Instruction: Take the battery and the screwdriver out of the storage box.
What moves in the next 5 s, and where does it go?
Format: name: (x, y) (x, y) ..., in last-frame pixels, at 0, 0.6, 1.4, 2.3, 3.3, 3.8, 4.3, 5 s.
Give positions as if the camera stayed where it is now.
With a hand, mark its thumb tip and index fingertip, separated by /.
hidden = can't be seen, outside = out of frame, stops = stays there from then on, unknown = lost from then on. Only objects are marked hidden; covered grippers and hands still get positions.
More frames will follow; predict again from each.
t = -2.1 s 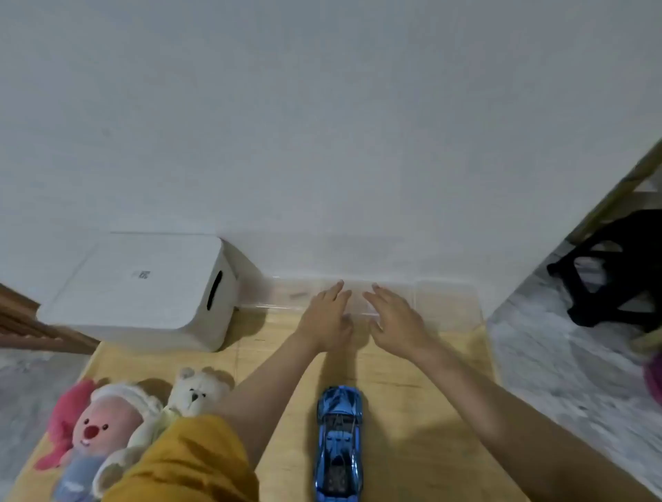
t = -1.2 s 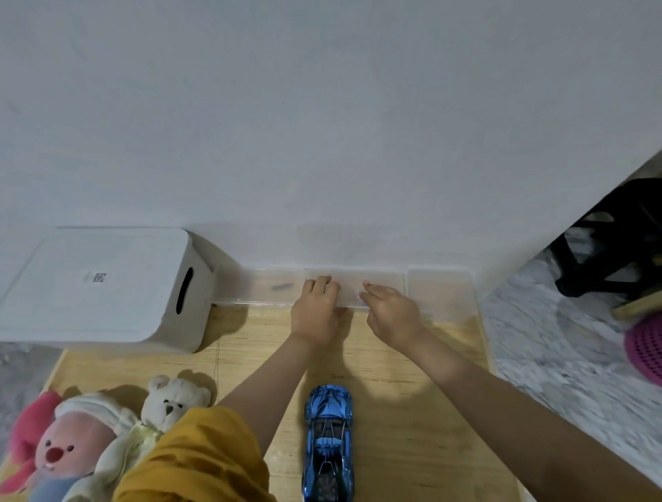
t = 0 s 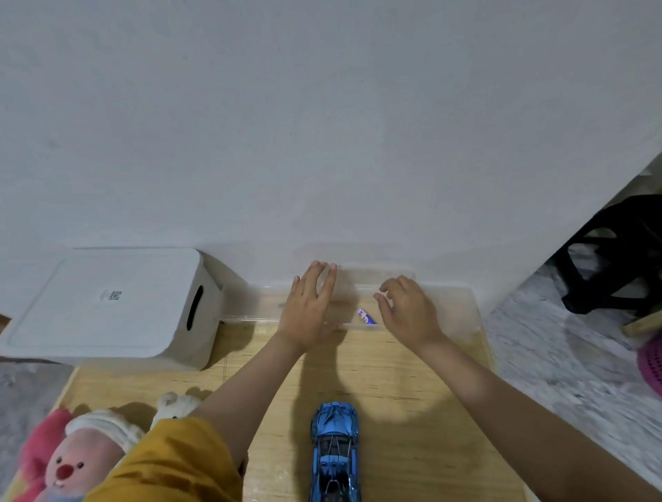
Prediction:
bunch of blue and white batteries: (366, 317) hidden hidden (338, 323) (338, 317) (366, 342) (378, 367) (378, 368)
left hand: (343, 323)/(331, 266) (335, 324)/(326, 266) (335, 326)/(325, 266) (334, 329)/(323, 269) (333, 335)/(321, 276) (332, 323)/(324, 266) stops
right hand: (380, 296)/(386, 293) (355, 307)/(371, 307) (347, 311)/(358, 326) (333, 314)/(337, 323) (339, 320)/(342, 320) (365, 344)/(362, 338) (377, 371)/(376, 356) (369, 379)/(379, 359)

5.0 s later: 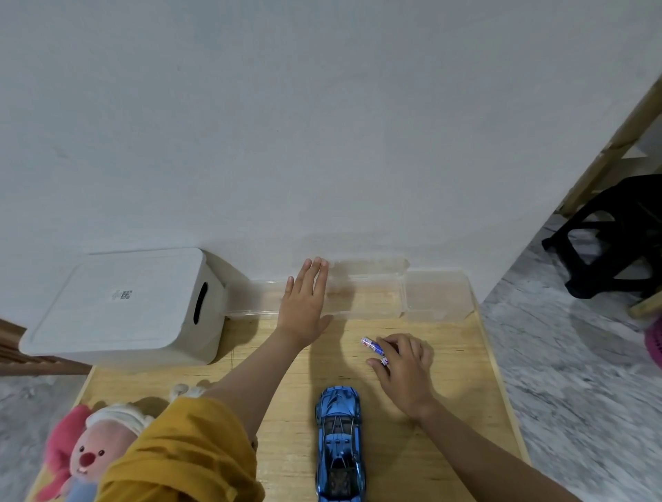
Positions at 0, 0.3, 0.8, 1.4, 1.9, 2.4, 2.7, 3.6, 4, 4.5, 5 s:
left hand: (332, 314)/(321, 262) (332, 317)/(321, 265) (328, 321)/(322, 275) (331, 331)/(334, 294) (333, 330)/(336, 296) (339, 340)/(337, 298) (309, 327)/(306, 288) (251, 319)/(253, 294) (255, 312)/(253, 292) (272, 316)/(248, 271) (274, 308)/(242, 260)
right hand: (370, 363)/(379, 345) (367, 348)/(376, 332) (382, 282)/(371, 266) (391, 319)/(369, 299) (396, 327)/(369, 304) (379, 327)/(366, 305) (347, 311)/(338, 291) (291, 308)/(291, 301) (279, 305)/(286, 302) (274, 273)/(286, 265) (291, 291)/(287, 292)

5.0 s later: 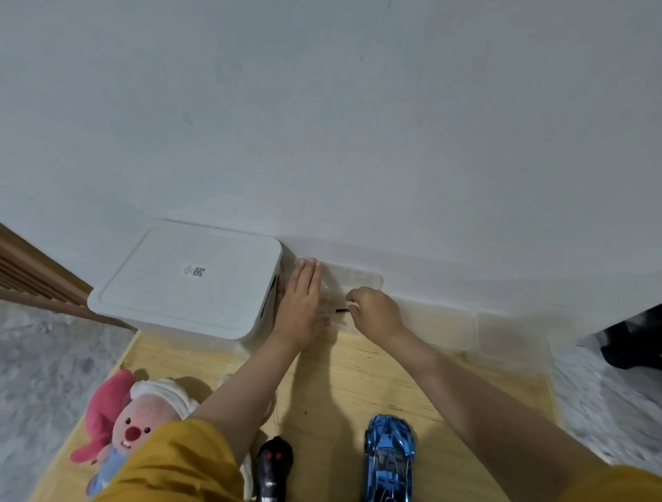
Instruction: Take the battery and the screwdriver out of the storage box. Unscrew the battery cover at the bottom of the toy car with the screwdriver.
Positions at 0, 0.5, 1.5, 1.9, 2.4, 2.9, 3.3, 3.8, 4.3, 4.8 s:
blue toy car: (389, 460) (389, 460) (389, 460) (389, 460) (394, 479) (403, 446) (405, 426) (411, 414) (399, 411) (403, 420)
small black screwdriver: (342, 309) (342, 311) (397, 357) (412, 393) (436, 446) (433, 437) (440, 426) (444, 414) (449, 401) (463, 404)
black battery cover: hidden hidden hidden hidden hidden hidden hidden (418, 417) (405, 415) (406, 427)
clear plastic box with hinged lid: (334, 293) (333, 293) (338, 308) (333, 323) stops
left hand: (336, 317)/(315, 261) (337, 323)/(314, 266) (330, 325)/(316, 273) (364, 387)/(351, 336) (429, 497)/(399, 419) (419, 458)/(394, 394) (399, 431)/(388, 372) (413, 428)/(402, 375) (391, 432)/(391, 382) (419, 451)/(391, 401)
right hand: (355, 303)/(350, 302) (362, 310)/(349, 312) (397, 370)/(394, 365) (410, 409)/(411, 413) (434, 465)/(437, 476) (433, 457)/(423, 463) (434, 441)/(424, 444) (451, 421)/(436, 423) (445, 421)/(434, 428) (465, 423)/(459, 428)

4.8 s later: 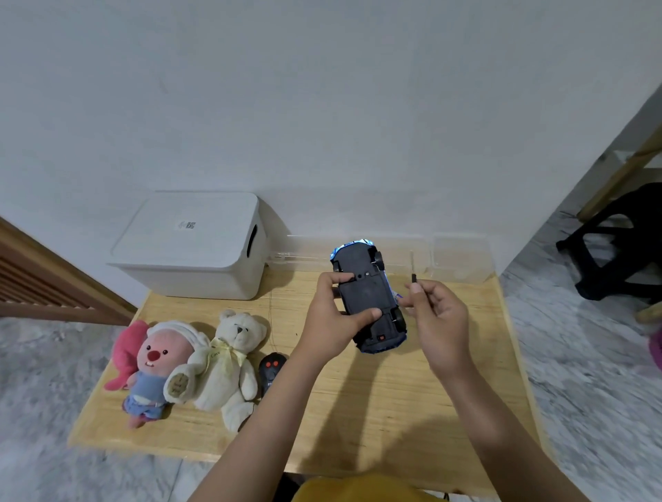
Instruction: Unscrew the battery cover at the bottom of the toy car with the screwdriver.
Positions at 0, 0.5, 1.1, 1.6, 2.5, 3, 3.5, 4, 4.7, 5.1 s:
blue toy car: (368, 296) (382, 270) (407, 243) (408, 240) (405, 259) (409, 255) (413, 252) (411, 251) (403, 253) (405, 255)
small black screwdriver: (414, 275) (437, 238) (444, 218) (442, 215) (433, 214) (443, 196) (442, 200) (434, 201) (430, 202) (432, 206)
black battery cover: (367, 293) (382, 266) (409, 240) (410, 237) (406, 253) (412, 249) (415, 247) (413, 246) (406, 247) (407, 250)
left hand: (379, 309)/(353, 276) (397, 283)/(361, 252) (426, 258)/(391, 223) (425, 256)/(393, 219) (418, 272)/(386, 237) (416, 268)/(394, 230) (411, 266)/(398, 229) (412, 264)/(395, 228) (405, 264)/(387, 229) (405, 267)/(388, 232)
right hand: (412, 282)/(405, 282) (452, 229)/(446, 228) (462, 213)/(450, 209) (459, 210)/(446, 209) (432, 211)/(422, 216) (435, 196)/(449, 171) (443, 193)/(464, 168) (433, 198)/(439, 179) (433, 199)/(445, 175) (436, 199)/(450, 178)

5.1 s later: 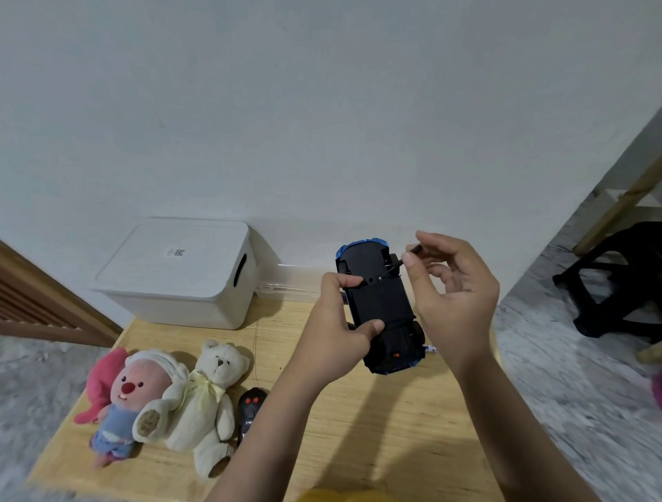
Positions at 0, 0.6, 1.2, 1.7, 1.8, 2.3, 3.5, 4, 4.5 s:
blue toy car: (380, 305) (377, 307) (376, 305) (367, 315) (362, 321) (344, 362) (350, 379) (358, 367) (349, 378)
small black screwdriver: (402, 261) (397, 260) (398, 259) (395, 277) (396, 283) (425, 390) hidden (420, 414) (420, 414)
black battery cover: (382, 300) (379, 302) (377, 299) (366, 311) (363, 317) (346, 358) (352, 374) (358, 361) (380, 365)
left hand: (380, 317)/(363, 282) (376, 319)/(361, 284) (373, 318)/(363, 272) (365, 327)/(350, 292) (360, 332)/(345, 299) (344, 370)/(326, 338) (348, 386)/(332, 356) (353, 377)/(349, 342) (343, 393)/(341, 354)
right hand: (407, 253)/(418, 236) (407, 258)/(417, 240) (405, 262)/(418, 249) (408, 275)/(420, 268) (412, 286)/(423, 283) (429, 391)/(438, 395) (368, 363)/(366, 348) (368, 348)/(371, 343) (395, 352)/(397, 349)

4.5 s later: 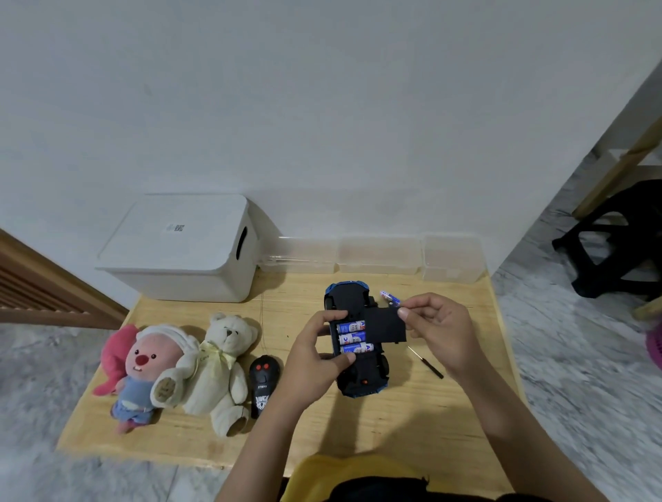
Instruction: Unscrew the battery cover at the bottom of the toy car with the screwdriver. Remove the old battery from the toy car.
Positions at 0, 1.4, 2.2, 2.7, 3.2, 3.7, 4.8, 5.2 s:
blue toy car: (356, 338) (357, 348) (360, 308) (358, 309) (360, 307) (356, 304) (365, 310) (366, 318)
black battery cover: (385, 325) (430, 405) stops
blue and white AA battery: (351, 327) (354, 336) (362, 299) (364, 299) hidden hidden (419, 323) (420, 350)
blue and white AA battery: (353, 337) (357, 347) (365, 309) (361, 311) (362, 305) (359, 304) (414, 298) (413, 304)
left hand: (351, 354)/(347, 316) (352, 365)/(345, 315) (366, 335)/(354, 279) (367, 335)/(352, 279) (375, 340)/(347, 280) (372, 342)/(344, 279) (374, 342)/(354, 279) (375, 347)/(357, 284)
right hand: (399, 312)/(401, 309) (411, 341)/(411, 338) (378, 313)/(370, 296) (367, 296)/(377, 296) (393, 300)/(383, 302) (382, 310)/(373, 307) (412, 278)/(409, 290) (378, 291)/(386, 309)

